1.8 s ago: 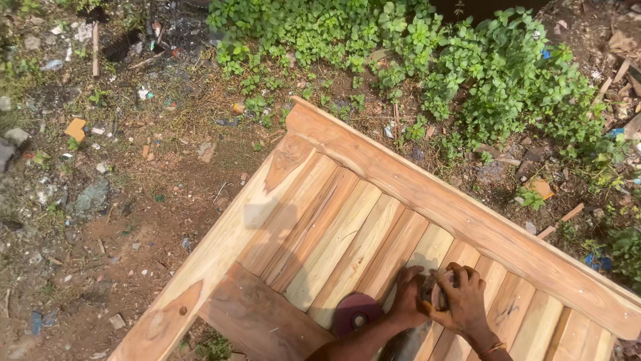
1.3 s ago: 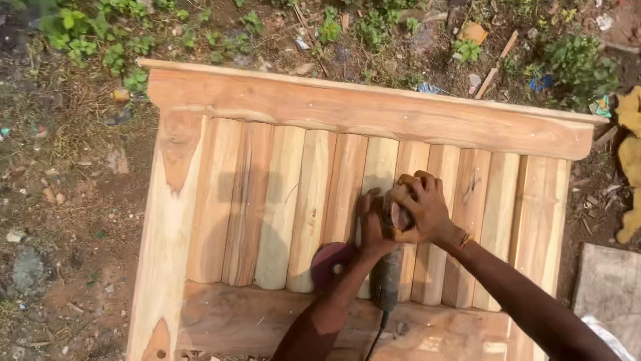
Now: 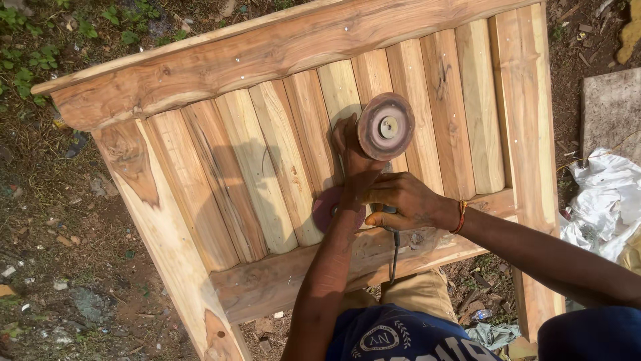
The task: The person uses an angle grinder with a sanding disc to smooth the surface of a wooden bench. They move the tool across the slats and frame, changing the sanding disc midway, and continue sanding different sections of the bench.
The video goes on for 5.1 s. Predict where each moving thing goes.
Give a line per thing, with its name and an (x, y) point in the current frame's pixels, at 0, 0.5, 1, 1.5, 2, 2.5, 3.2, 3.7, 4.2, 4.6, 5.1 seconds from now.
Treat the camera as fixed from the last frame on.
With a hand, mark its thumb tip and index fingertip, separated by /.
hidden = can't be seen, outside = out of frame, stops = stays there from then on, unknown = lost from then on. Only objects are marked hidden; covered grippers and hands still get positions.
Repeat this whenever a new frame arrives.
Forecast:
angle grinder with orange backing pad: (379, 170) (365, 212) (358, 199) (370, 197) (377, 170) (391, 192) stops
worn brownish sanding disc: (386, 126) (356, 157) (350, 143) (368, 137) (379, 124) (469, 187) hidden hidden hidden (594, 90) (594, 90)
maroon sanding disc: (334, 211) (334, 211) (334, 211) (334, 211) (334, 211) (334, 211) (355, 189) (395, 145) (392, 145) (386, 146) (383, 140)
round metal lock nut: (389, 126) (370, 159) (369, 150) hidden hidden hidden hidden (443, 160) (440, 154) (452, 145) (384, 144)
left hand: (390, 155)/(358, 128) (363, 171)/(340, 141) (360, 168)/(357, 137) (360, 175)/(352, 125) (365, 136)/(347, 105) (382, 165)/(382, 148) (346, 197)/(335, 169) (375, 144)/(364, 119) (372, 149)/(360, 126) (351, 146)/(335, 129) (353, 147)/(342, 132)
right hand: (374, 216)/(366, 195) (366, 189)/(354, 173) (369, 170)/(372, 155) (370, 155)/(373, 135) (426, 141)/(416, 140) (506, 194)/(504, 193) (484, 188)/(470, 178) (421, 153)/(424, 134) (418, 152)/(421, 134) (441, 147)/(441, 134) (386, 154)/(377, 132)

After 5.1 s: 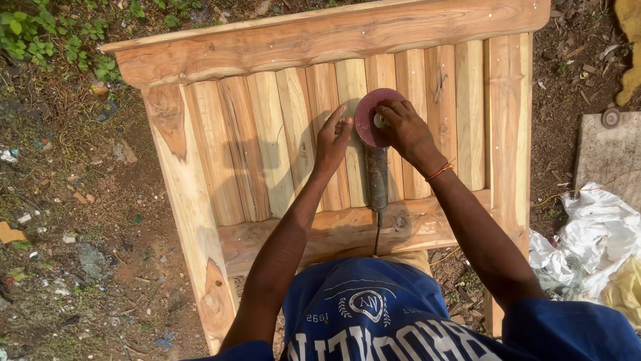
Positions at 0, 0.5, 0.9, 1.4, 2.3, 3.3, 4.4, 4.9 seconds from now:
angle grinder with orange backing pad: (378, 165) (378, 165) (378, 165) (378, 165) (368, 194) (398, 265) (403, 312) (407, 333)
maroon sanding disc: (381, 118) (377, 116) (377, 116) (383, 115) (374, 155) (443, 229) (442, 265) (417, 285)
round metal lock nut: (380, 119) (378, 115) (378, 115) (384, 114) (371, 152) (443, 220) (440, 260) (444, 263)
left hand: (351, 121)/(344, 106) (355, 123)/(351, 102) (356, 123)/(354, 102) (353, 122)/(350, 103) (384, 164)/(363, 130) (436, 235)/(422, 196) (442, 284)/(420, 245) (440, 300)/(421, 268)
right hand: (381, 130)/(375, 107) (375, 125)/(384, 108) (379, 120)/(385, 109) (388, 127)/(387, 120) (386, 172)/(385, 137) (442, 261)/(507, 216) (469, 290)/(471, 262) (436, 301)/(434, 262)

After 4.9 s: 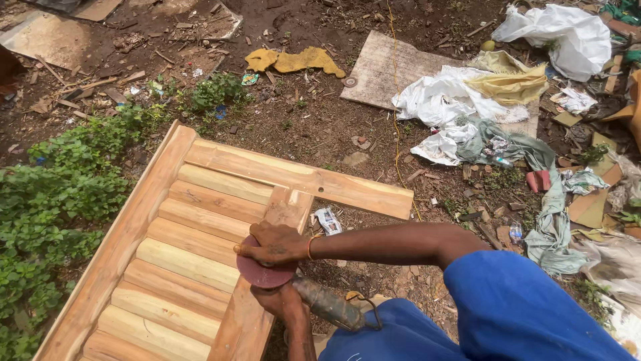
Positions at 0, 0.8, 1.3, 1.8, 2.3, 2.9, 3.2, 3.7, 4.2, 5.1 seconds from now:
angle grinder with orange backing pad: (312, 296) (300, 260) (328, 285) (347, 293) (339, 288) (343, 288) (345, 292) (339, 289) (351, 290) (359, 301)
maroon sanding disc: (266, 263) (253, 238) (292, 257) (322, 255) (309, 242) (312, 242) (323, 249) (302, 243) (319, 254) (315, 250)
round metal lock nut: (265, 237) (258, 235) (278, 235) (298, 236) (318, 237) (323, 236) (317, 237) (307, 239) (312, 241) (321, 244)
left hand: (285, 255)/(267, 253) (278, 240)/(244, 245) (309, 252)/(291, 249) (332, 254)/(310, 245) (329, 251)/(307, 248) (337, 252)/(304, 240) (345, 258)/(309, 242) (328, 254)/(300, 249) (349, 272)/(324, 249) (348, 271)/(315, 249)
right hand: (239, 254)/(257, 243) (267, 255)/(216, 250) (269, 259)/(267, 221) (329, 273)/(288, 275) (325, 283)/(275, 273) (296, 249)/(302, 207) (354, 258)/(321, 285) (296, 269)/(274, 221) (350, 277)/(299, 296) (307, 305)/(284, 245)

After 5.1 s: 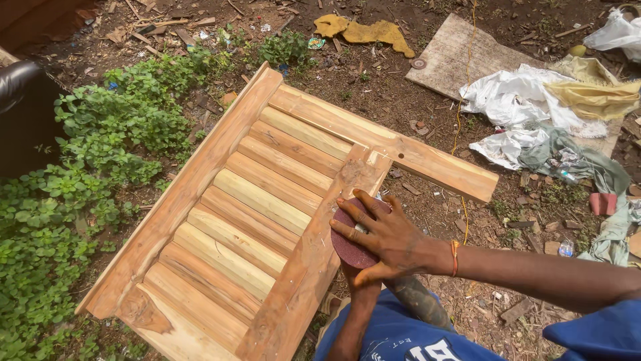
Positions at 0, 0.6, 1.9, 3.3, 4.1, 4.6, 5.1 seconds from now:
angle grinder with orange backing pad: (403, 287) (417, 297) (398, 272) (376, 184) (311, 264) (286, 322) (345, 272)
maroon sanding disc: (361, 233) (389, 257) (368, 232) (362, 134) hidden hidden hidden
round metal lock nut: (362, 229) hidden hidden (360, 136) hidden hidden hidden
left hand: (389, 257)/(355, 233) (414, 271)/(392, 242) (390, 250)/(362, 233) (392, 241)/(356, 209) (358, 291)/(341, 275) (328, 327)/(313, 329) (381, 299)/(366, 298)
right hand: (359, 285)/(338, 224) (427, 289)/(372, 289) (401, 253)/(366, 271) (391, 184)/(364, 181) (314, 282)/(314, 276) (282, 338)/(283, 327) (344, 290)/(345, 284)

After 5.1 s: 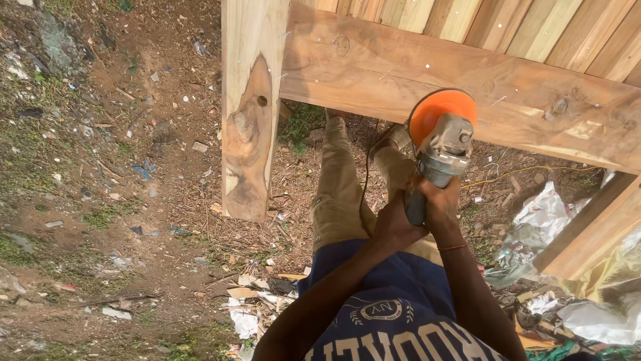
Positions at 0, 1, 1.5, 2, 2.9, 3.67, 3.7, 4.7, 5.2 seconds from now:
angle grinder with orange backing pad: (439, 165) (367, 146) (450, 177) (350, 125) (405, 123) (431, 129) (433, 127) (360, 98) (353, 95)
left hand: (431, 230)/(410, 198) (396, 205)/(373, 178) (449, 237)/(429, 203) (392, 186)/(378, 164) (418, 193)/(392, 158) (432, 194)/(409, 163) (434, 197)/(416, 168) (398, 164)/(373, 141) (397, 163)/(368, 141)
right hand: (419, 179)/(421, 170) (355, 165)/(359, 153) (439, 187)/(441, 180) (342, 149)/(350, 134) (390, 142)/(394, 132) (411, 142)/(411, 135) (416, 143)/(415, 136) (347, 122)/(353, 111) (340, 121)/(345, 108)

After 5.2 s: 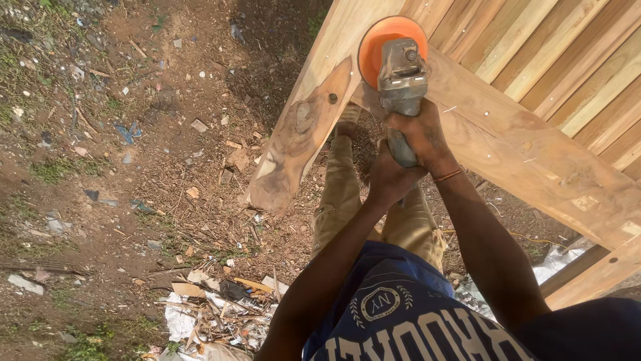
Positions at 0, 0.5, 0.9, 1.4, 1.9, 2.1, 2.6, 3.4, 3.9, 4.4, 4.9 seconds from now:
angle grinder with orange backing pad: (402, 95) (397, 125) (379, 141) (403, 174) (356, 208) (341, 221) (383, 196) (364, 167) (431, 111) (469, 8) outside
left hand: (427, 171)/(397, 144) (431, 190)/(399, 159) (424, 201)/(396, 176) (442, 234)/(412, 209) (402, 246)/(377, 229) (389, 250)/(370, 236) (421, 242)/(396, 222) (416, 209)/(390, 195) (473, 174)/(443, 152) (502, 87)/(467, 77) (523, 68)/(480, 58)
right hand: (389, 117)/(391, 106) (387, 146)/(390, 134) (374, 168)/(375, 152) (393, 199)/(391, 189) (353, 229)/(354, 218) (342, 240)/(342, 221) (373, 217)/(374, 203) (360, 195)/(358, 180) (424, 137)/(420, 124) (462, 34)/(455, 31) (488, 1)/(479, 0)

